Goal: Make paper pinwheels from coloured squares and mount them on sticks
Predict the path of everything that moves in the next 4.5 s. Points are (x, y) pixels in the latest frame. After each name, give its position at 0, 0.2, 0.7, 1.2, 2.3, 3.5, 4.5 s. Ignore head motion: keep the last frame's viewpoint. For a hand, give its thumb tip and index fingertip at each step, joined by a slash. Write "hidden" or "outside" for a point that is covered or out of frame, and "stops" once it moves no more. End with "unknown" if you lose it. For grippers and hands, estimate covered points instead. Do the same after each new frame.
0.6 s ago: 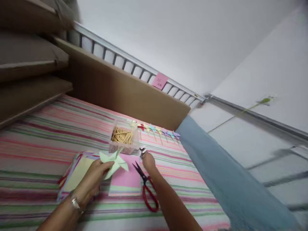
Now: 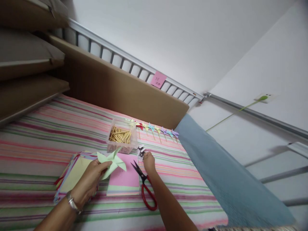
small metal pin: hidden hidden hidden hidden (124, 176) (130, 166) (118, 169)
left hand: (114, 161)/(115, 161) (114, 162)/(114, 162) (113, 161)/(113, 162) (114, 161)/(113, 163) (113, 160)/(111, 163) (114, 161)/(113, 163) (119, 167)/(122, 162)
right hand: (144, 152)/(144, 155) (143, 153)/(144, 155) (140, 155)/(141, 154) (145, 155)/(141, 153) (127, 178)/(123, 175) (133, 169)/(131, 171) (121, 171)/(119, 172)

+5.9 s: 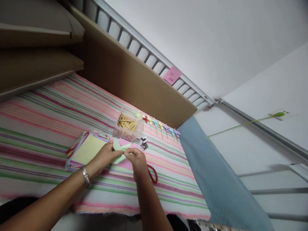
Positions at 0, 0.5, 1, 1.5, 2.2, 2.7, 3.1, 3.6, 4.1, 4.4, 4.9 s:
light green paper pinwheel: (120, 151) (119, 148) (120, 148) (120, 149) (119, 150) (120, 150) (121, 153) (122, 153) (120, 148) (122, 145) (122, 145)
thin wooden stick: hidden hidden hidden hidden hidden hidden hidden hidden (135, 141) (132, 137) (124, 138)
left hand: (126, 151)/(128, 147) (125, 148)/(126, 144) (126, 149)/(126, 146) (126, 148)/(127, 146) (124, 149)/(126, 147) (125, 148)/(127, 148) (126, 152)/(123, 152) (125, 150)/(123, 152) (123, 147)/(123, 147) (122, 144)/(123, 145) (120, 140)/(122, 141)
right hand: (125, 153)/(126, 153) (124, 149)/(124, 150) (125, 149)/(126, 150) (125, 149)/(126, 149) (128, 152)/(129, 145) (138, 126)/(134, 125) (123, 127)/(124, 126) (123, 124)/(124, 124) (133, 128)/(133, 128) (132, 138)/(132, 139) (125, 138)/(125, 140)

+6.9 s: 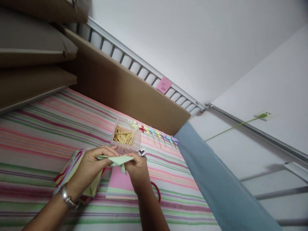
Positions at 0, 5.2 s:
light green paper pinwheel: (118, 160) (157, 137)
left hand: (116, 158)/(116, 160) outside
right hand: (122, 159)/(120, 160) (170, 204)/(166, 201)

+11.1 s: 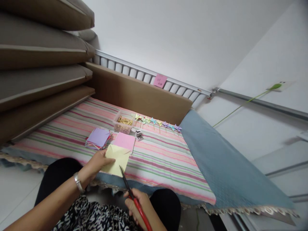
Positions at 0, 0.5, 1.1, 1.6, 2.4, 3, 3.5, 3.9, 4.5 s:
yellow paper square: (116, 160) (116, 161) (117, 162) (117, 162) (116, 161) (122, 175) (127, 164) (120, 162) (117, 160)
red-handled scissors: (132, 194) (132, 195) (132, 195) (132, 194) (132, 195) (147, 176) (145, 164) (141, 168) (135, 193)
left hand: (118, 160)/(117, 154) (118, 162)/(118, 155) (119, 162)/(119, 157) (119, 163)/(119, 157) (118, 161)/(117, 156) (120, 174)/(125, 170) (123, 161)/(126, 161) (122, 162)/(124, 161) (118, 159)/(118, 156)
right hand: (126, 200)/(124, 198) (126, 199)/(124, 198) (125, 198)/(123, 197) (124, 198)/(123, 196) (125, 203)/(124, 199) (137, 178)/(140, 166) (137, 166)/(140, 158) (132, 170)/(135, 163) (128, 198)/(126, 195)

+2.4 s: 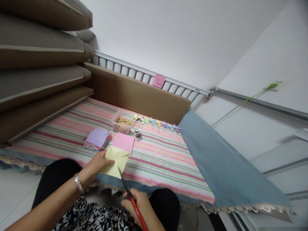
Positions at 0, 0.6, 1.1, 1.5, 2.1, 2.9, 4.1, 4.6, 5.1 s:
yellow paper square: (115, 162) (121, 175) (126, 165) (119, 163) (116, 160) (117, 161) (120, 177) (125, 164) (114, 159)
red-handled scissors: (130, 196) (145, 176) (144, 164) (140, 169) (134, 193) (132, 194) (144, 175) (141, 163) (138, 188)
left hand: (117, 162)/(116, 156) (119, 175)/(123, 171) (122, 162)/(125, 162) (120, 163)/(122, 161) (117, 160)/(117, 156) (119, 161)/(119, 156) (121, 177)/(125, 172) (120, 160)/(125, 159) (117, 160)/(118, 158)
right hand: (124, 203)/(123, 200) (136, 178)/(138, 166) (135, 166)/(139, 159) (131, 170)/(134, 163) (127, 198)/(125, 196) (124, 198)/(122, 197) (135, 177)/(138, 165) (133, 164)/(137, 157) (129, 191)/(129, 178)

